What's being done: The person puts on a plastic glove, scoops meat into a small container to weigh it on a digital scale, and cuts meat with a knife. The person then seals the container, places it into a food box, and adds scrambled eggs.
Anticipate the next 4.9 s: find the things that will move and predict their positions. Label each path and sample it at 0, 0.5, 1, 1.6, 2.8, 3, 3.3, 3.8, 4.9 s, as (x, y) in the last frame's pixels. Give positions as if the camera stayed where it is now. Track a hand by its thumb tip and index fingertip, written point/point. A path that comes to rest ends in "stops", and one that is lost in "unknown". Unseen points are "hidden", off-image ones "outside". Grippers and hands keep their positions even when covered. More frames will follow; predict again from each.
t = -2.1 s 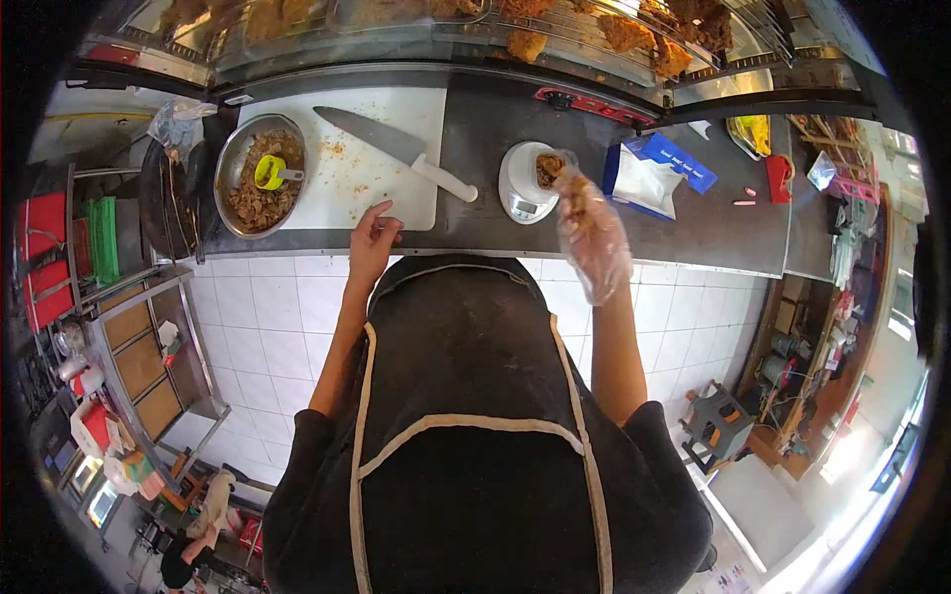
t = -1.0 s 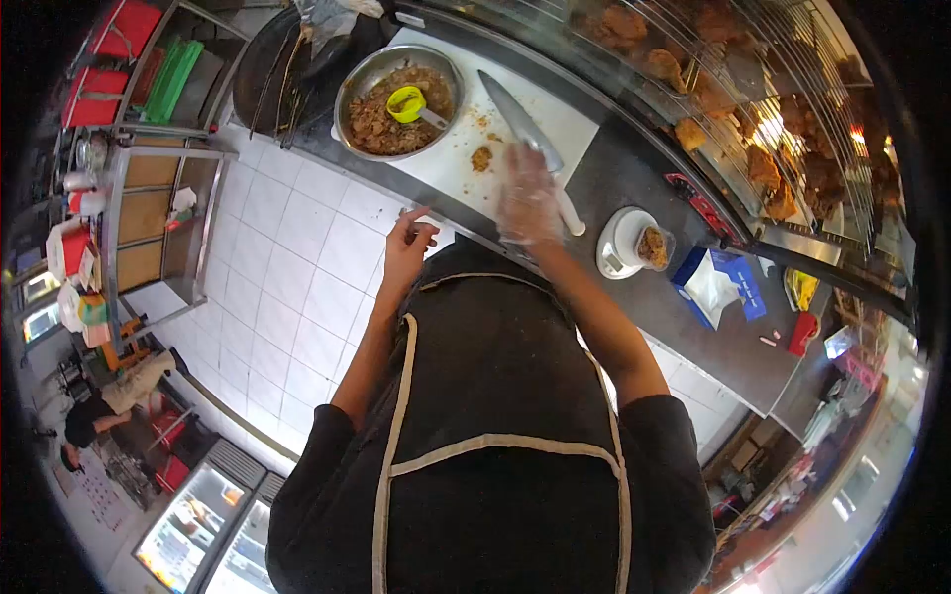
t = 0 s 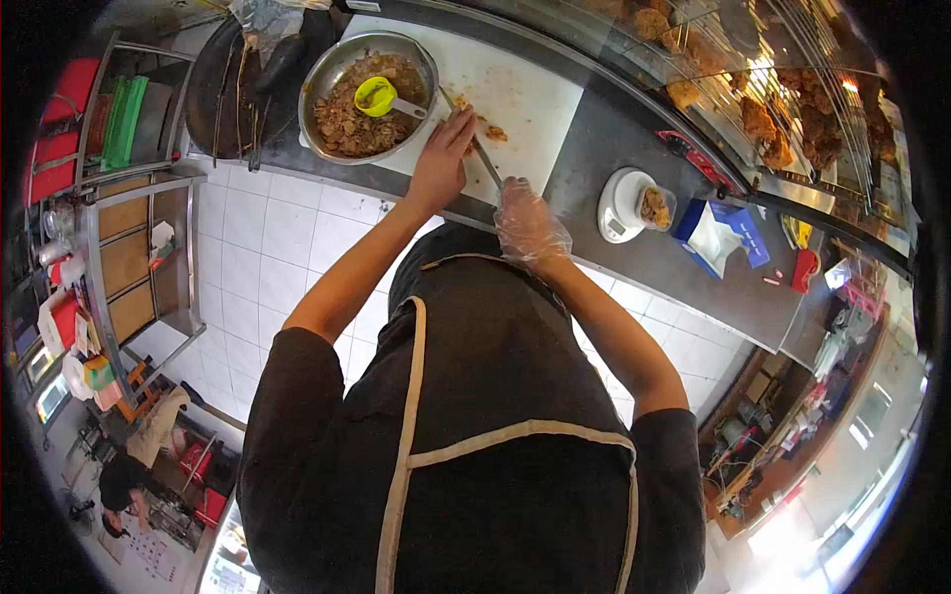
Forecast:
large knife with white handle: (486, 160) (475, 162) (503, 149) (524, 121) stops
chunk of brown cooked meat: (470, 146) (470, 146) (470, 146) (470, 146) (683, 211) (675, 210) hidden hidden hidden
left hand: (453, 153)/(475, 116) (447, 155)/(465, 123) (481, 142)/(502, 111) (455, 131)/(470, 93) (454, 180)/(467, 162) (530, 190)/(546, 176) (636, 217)/(650, 188) (645, 226)/(655, 186) (611, 187)/(612, 143)
right hand: (506, 205)/(508, 193) (504, 201)/(504, 187) (528, 201)/(530, 187) (555, 168)/(554, 158) (682, 208)/(686, 202) (675, 211)/(682, 198) (674, 215)/(681, 200) (682, 219)/(684, 204) (723, 231)/(723, 231)

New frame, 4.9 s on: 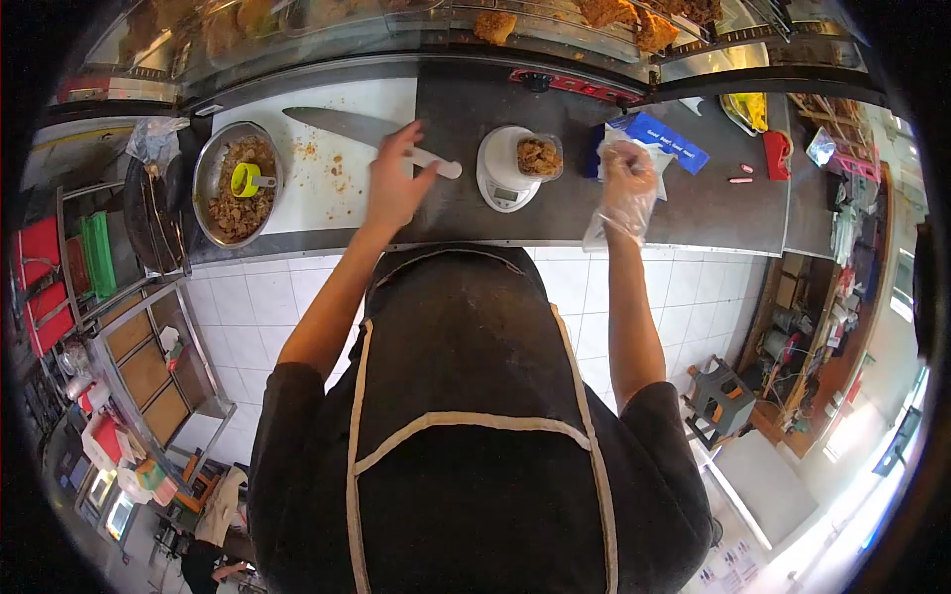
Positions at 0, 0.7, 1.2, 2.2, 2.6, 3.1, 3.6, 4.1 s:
small clear plastic container of meat: (538, 156) (538, 156) (534, 155) (586, 223) stops
left hand: (440, 166)/(420, 124) (342, 220)/(334, 203) (351, 210)/(345, 193) (400, 201)/(396, 181) (409, 205)/(409, 185) (397, 201)/(397, 185) (386, 204)/(386, 188) (386, 198)/(387, 181)
right hand: (608, 149)/(612, 149) (612, 111)/(611, 103) (523, 175)/(534, 127) (568, 257)/(611, 230) (559, 251)/(587, 219) (568, 247)/(586, 214) (572, 241)/(581, 206) (583, 262)/(589, 225)

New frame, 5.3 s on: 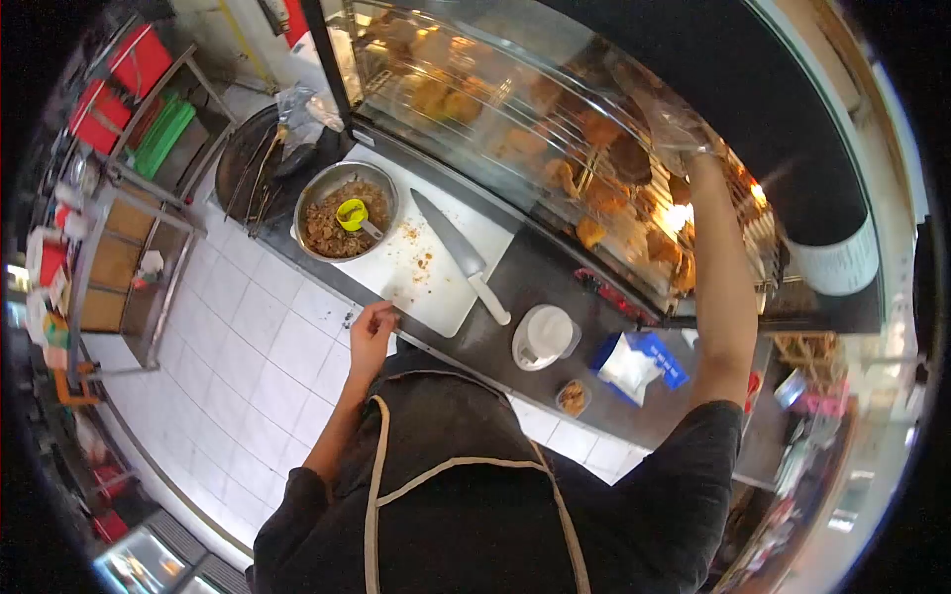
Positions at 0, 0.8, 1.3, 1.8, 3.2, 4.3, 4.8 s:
large knife with white handle: (462, 254) (462, 254) (462, 254) (462, 254) (436, 288) (460, 250) (460, 250)
small piece of fried meat: hidden hidden hidden (670, 192) (431, 277) (425, 282) (478, 318)
left hand: (391, 317)/(391, 303) (367, 320)/(367, 308) (369, 310)/(369, 299) (377, 305)/(378, 294) (420, 276)/(438, 250) (332, 305)/(336, 286) (408, 289)/(419, 283)
right hand: (663, 112)/(655, 84) (660, 97)/(662, 74) (654, 92)/(660, 72) (677, 200)/(697, 179) (439, 322)/(445, 318) (421, 282)/(421, 268) (474, 318)/(478, 313)

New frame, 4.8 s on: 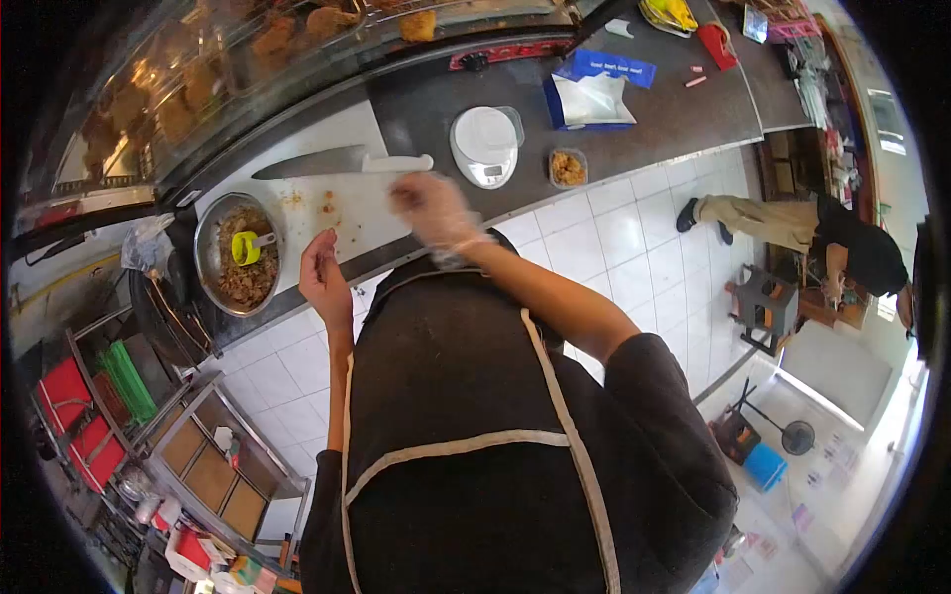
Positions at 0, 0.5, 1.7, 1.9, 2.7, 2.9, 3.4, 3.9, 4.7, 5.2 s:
clear plastic lid: (496, 131) (496, 131) (496, 131) (496, 131) (498, 141) (508, 135) (567, 171) (556, 168) stops
small piece of fried meat: (401, 199) (577, 160) (570, 155) (570, 155) hidden hidden hidden hidden hidden hidden
left hand: (325, 250)/(326, 234) (363, 212)/(364, 194) (374, 218)/(374, 201) (374, 217)/(375, 198) (501, 130)/(499, 132) (503, 133)/(506, 135) (579, 161)/(572, 149) (571, 158)/(561, 147) (577, 149)/(571, 138) (578, 155)/(562, 153)
right hand: (398, 204)/(397, 195) (585, 159)/(586, 151) (572, 179)/(572, 170) (582, 176)/(585, 168) (514, 146)/(517, 135) (517, 168)/(521, 152) (597, 172)/(594, 171) (599, 168)/(599, 168) (596, 168)/(594, 165) (587, 165)/(584, 166)

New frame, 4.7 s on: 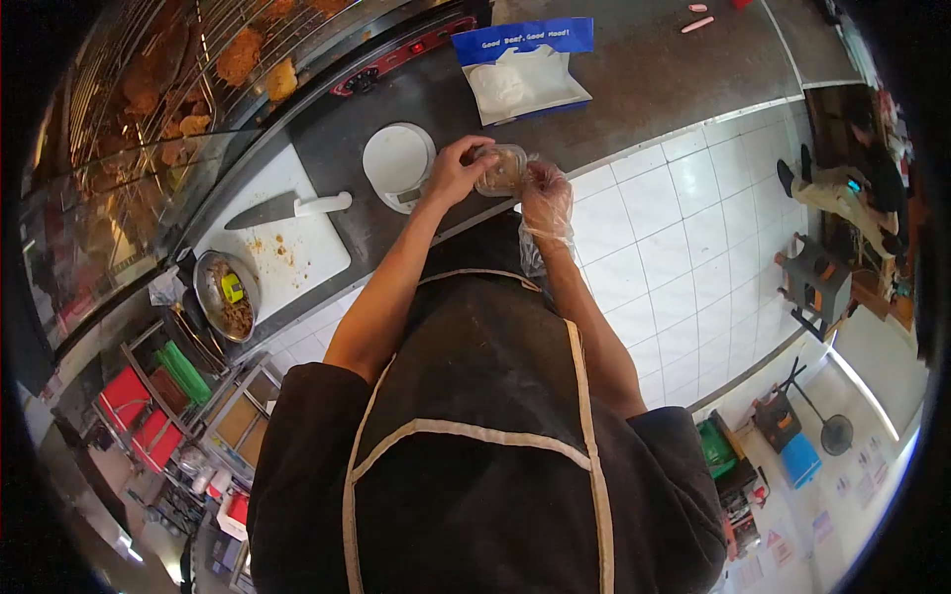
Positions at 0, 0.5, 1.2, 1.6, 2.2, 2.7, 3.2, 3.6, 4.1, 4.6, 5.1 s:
small clear plastic container of meat: (501, 171) (502, 180) hidden hidden hidden hidden (508, 166) (522, 155) (522, 193) (536, 212) (632, 165)
clear plastic lid: (501, 168) (503, 174) hidden hidden hidden hidden (520, 178) (538, 181) (536, 219) (549, 237) (654, 175)
left hand: (496, 159)/(491, 144) (500, 166)/(484, 164) (534, 177)/(529, 149) (535, 187)/(529, 171) (542, 210)/(540, 164) (543, 190)/(543, 154) (507, 133)/(526, 120) (552, 156)/(540, 60) (552, 262)/(543, 139) (573, 286)/(588, 153) (674, 226)/(701, 115)
right hand: (530, 175)/(533, 169) (520, 173)/(524, 170) (591, 163)/(583, 168) (617, 211)/(612, 214) (649, 223)/(642, 223) (642, 261)/(639, 260) (643, 237)/(637, 230) (653, 155)/(589, 76) (649, 176)/(575, 105) (649, 218)/(601, 149) (703, 140)/(649, 111)

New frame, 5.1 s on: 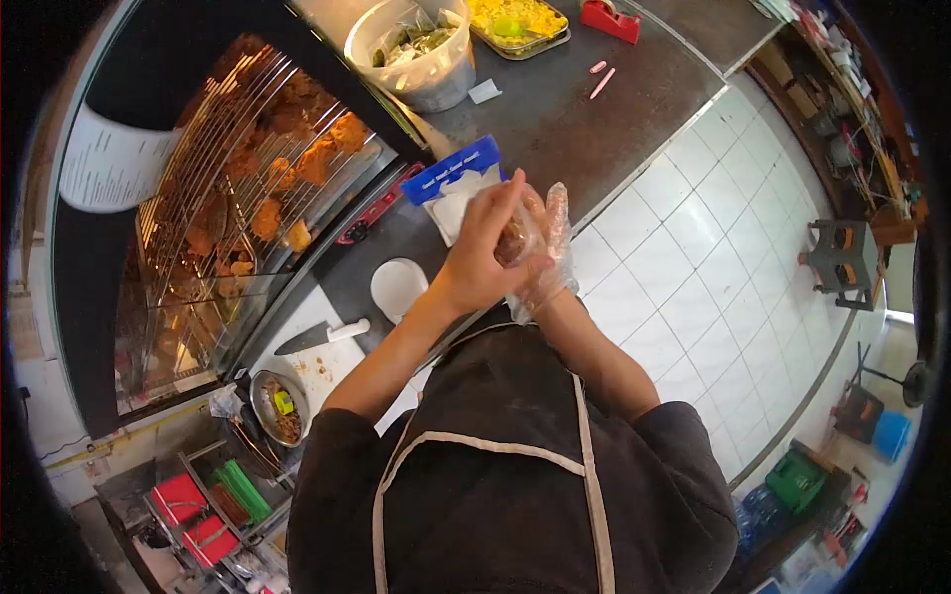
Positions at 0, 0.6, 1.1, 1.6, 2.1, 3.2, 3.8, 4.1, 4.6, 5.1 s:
small clear plastic container of meat: (514, 238) (554, 161) (521, 165) (470, 198) (476, 190) (488, 182) stops
clear plastic lid: (520, 238) (551, 160) (520, 162) (468, 196) (475, 187) (487, 181) stops
left hand: (546, 267)/(520, 179) (577, 194)/(560, 101) (509, 188)/(508, 176) (469, 210)/(470, 213) (475, 195)/(477, 194) (524, 224)/(508, 206) (519, 229)/(496, 206) (505, 232)/(485, 217) (521, 214)/(501, 201) (518, 210)/(495, 200)
right hand: (568, 191)/(522, 191) (578, 154)/(550, 150) (548, 161)/(539, 143) (502, 181)/(515, 146) (505, 173)/(513, 154) (534, 172)/(541, 155) (561, 160)/(572, 144) (565, 35)/(571, 28) (524, 1)/outside (504, 14)/(496, 6)

